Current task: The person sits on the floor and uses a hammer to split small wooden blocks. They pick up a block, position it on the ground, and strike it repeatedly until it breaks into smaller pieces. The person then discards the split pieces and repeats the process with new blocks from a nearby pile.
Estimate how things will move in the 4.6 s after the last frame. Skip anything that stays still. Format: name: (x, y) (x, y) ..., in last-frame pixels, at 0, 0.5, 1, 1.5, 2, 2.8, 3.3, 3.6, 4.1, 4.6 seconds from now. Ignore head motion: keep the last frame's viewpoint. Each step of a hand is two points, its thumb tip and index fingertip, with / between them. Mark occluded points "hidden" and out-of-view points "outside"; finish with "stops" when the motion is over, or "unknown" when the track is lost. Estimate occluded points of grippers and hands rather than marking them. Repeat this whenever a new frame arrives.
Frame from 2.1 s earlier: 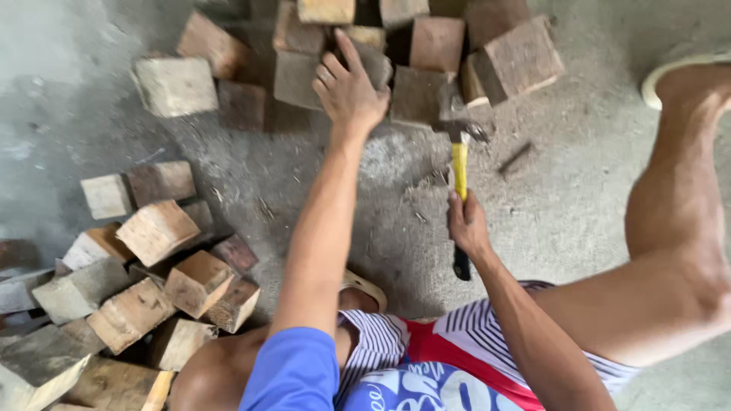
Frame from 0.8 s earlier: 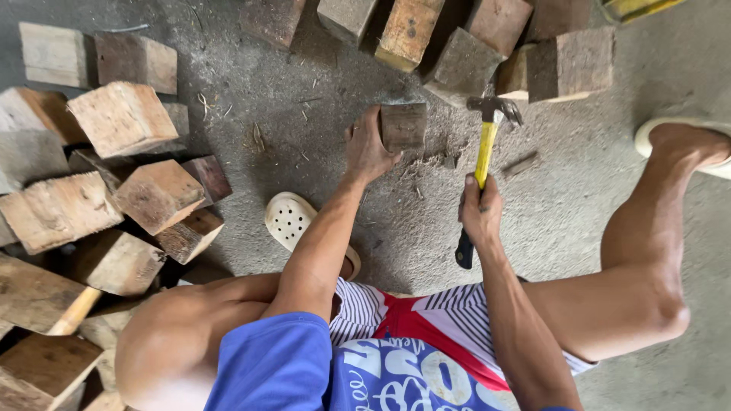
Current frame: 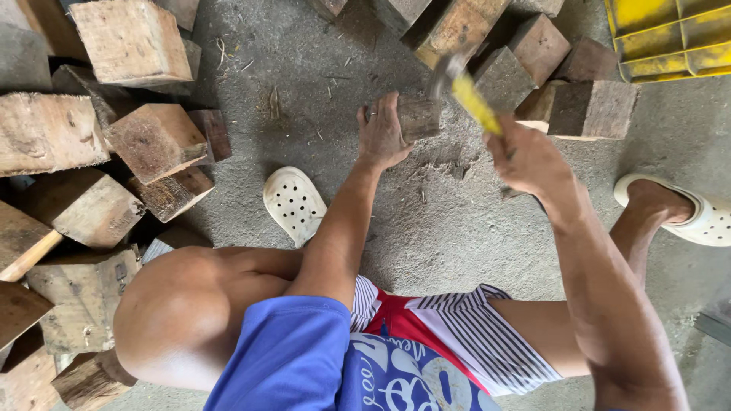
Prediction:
yellow-handled claw hammer: (484, 115) (466, 160) (465, 161) (474, 157) (473, 155) (465, 195) (452, 168) (458, 174) (483, 148) (470, 163)
right hand: (488, 137)/(491, 139) (470, 177)/(470, 172) (472, 177)/(472, 176) (474, 174)/(474, 177) (479, 170)/(480, 173) (461, 188)/(458, 183) (454, 180)/(457, 182) (457, 181)/(460, 183) (482, 166)/(480, 165) (465, 180)/(465, 179)

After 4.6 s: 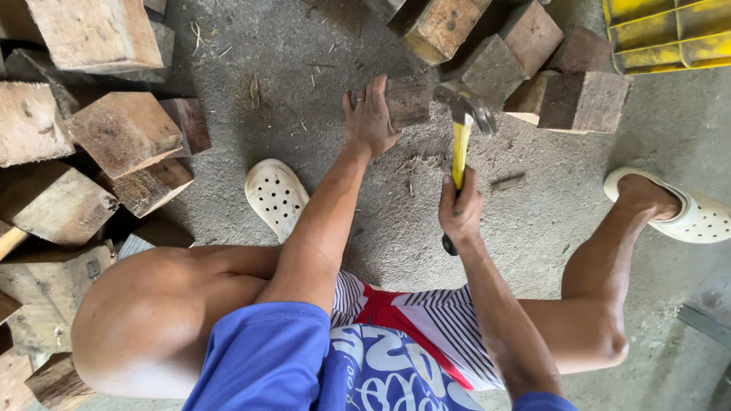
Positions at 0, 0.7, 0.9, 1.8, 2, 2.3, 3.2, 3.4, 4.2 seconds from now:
yellow-handled claw hammer: (459, 158) (520, 219) (469, 157) (455, 153) (500, 155) (464, 158) (448, 156) (495, 161) (445, 161)
right hand: (453, 175)/(454, 174) (471, 195)/(484, 188) (457, 169)/(458, 164) (457, 169)/(459, 165) (477, 174)/(480, 169) (459, 171)/(463, 165) (450, 175)/(453, 172) (473, 176)/(472, 173) (447, 175)/(448, 178)

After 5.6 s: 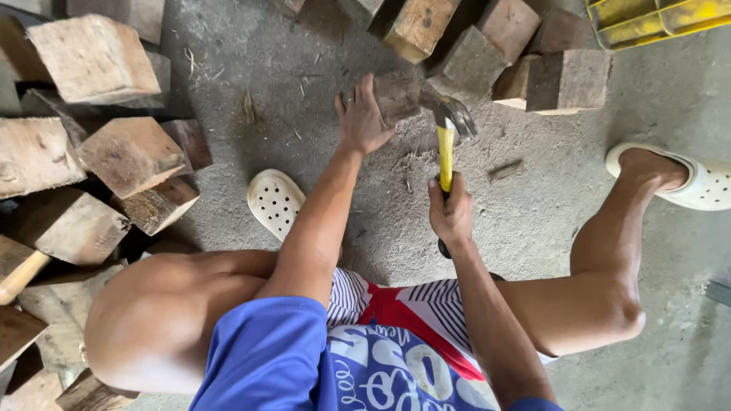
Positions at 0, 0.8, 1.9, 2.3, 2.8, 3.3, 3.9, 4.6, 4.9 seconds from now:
yellow-handled claw hammer: (445, 162) (492, 144) (545, 212) (527, 187) (581, 196) (513, 135) (554, 123) (467, 180) (478, 199)
right hand: (436, 180)/(441, 184) (465, 167)/(461, 163) (481, 188)/(468, 173) (472, 183)/(466, 175) (534, 205)/(519, 173) (513, 161)/(496, 156) (515, 158)/(518, 147) (465, 200)/(451, 208) (492, 234)/(472, 237)

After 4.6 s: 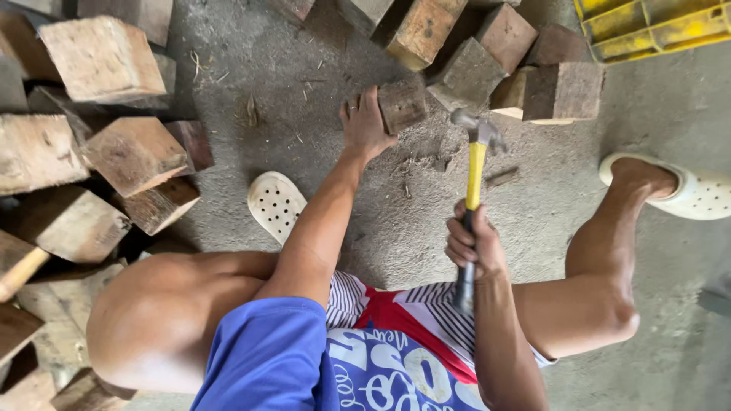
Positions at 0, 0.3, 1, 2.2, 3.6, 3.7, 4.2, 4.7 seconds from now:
yellow-handled claw hammer: (473, 188) (484, 207) (469, 205) (458, 200) (573, 266) (427, 167) (596, 209) (484, 156)
dark weathered wooden block: (401, 104) (391, 107) (420, 90) (406, 93) (404, 114) (402, 110) (387, 110) (393, 101)
left hand: (400, 146)/(373, 87) (391, 143)/(363, 88) (419, 128)/(396, 58) (375, 132)/(351, 82) (401, 150)/(377, 94) (401, 150)/(377, 93) (388, 139)/(357, 89) (393, 142)/(361, 92)
right hand: (471, 208)/(458, 217) (499, 240)/(480, 244) (467, 206)/(455, 204) (454, 207)/(449, 207) (526, 214)/(522, 195) (423, 179)/(429, 178) (541, 201)/(558, 190) (451, 181)/(456, 180)

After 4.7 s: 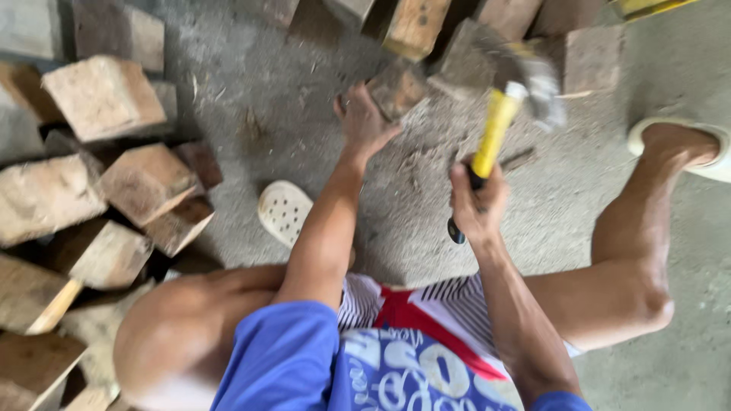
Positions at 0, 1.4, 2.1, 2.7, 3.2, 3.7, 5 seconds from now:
yellow-handled claw hammer: (491, 143) (439, 155) (497, 132) (458, 166) (453, 166) (640, 269) (444, 158)
dark weathered wooden block: (397, 90) (408, 99) (410, 98) (402, 101) (387, 109) (396, 103) (405, 97)
left hand: (401, 132)/(363, 84) (412, 139)/(382, 84) (408, 142)/(379, 84) (396, 125)/(377, 82) (392, 140)/(363, 92) (402, 139)/(363, 90) (411, 137)/(372, 83)
right hand: (458, 172)/(463, 170) (428, 179)/(432, 180) (456, 166)/(460, 175) (436, 192)/(444, 198) (433, 188)/(443, 194) (538, 182)/(517, 192) (432, 179)/(438, 181)

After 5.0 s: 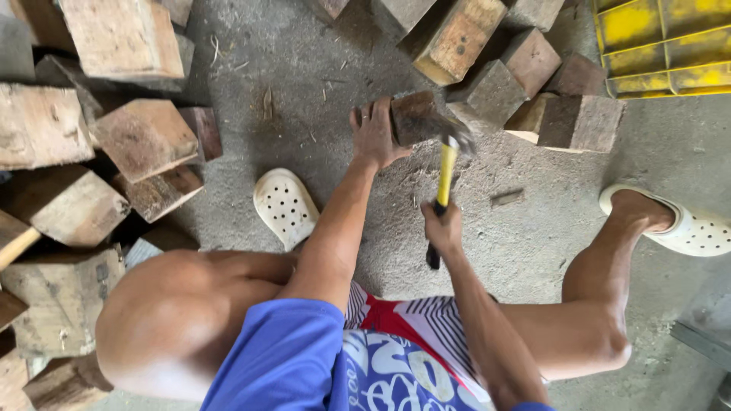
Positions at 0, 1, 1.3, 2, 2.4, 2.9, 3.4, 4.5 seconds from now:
yellow-handled claw hammer: (444, 183) (439, 177) (589, 200) (489, 199) (671, 292) (653, 278) (630, 236) (469, 204)
right hand: (430, 200)/(434, 203) (430, 199)/(432, 204) (513, 201)/(508, 208) (443, 185)/(443, 195) (574, 225)/(558, 224) (569, 227)/(563, 223) (577, 211)/(563, 209) (446, 231)/(454, 230)

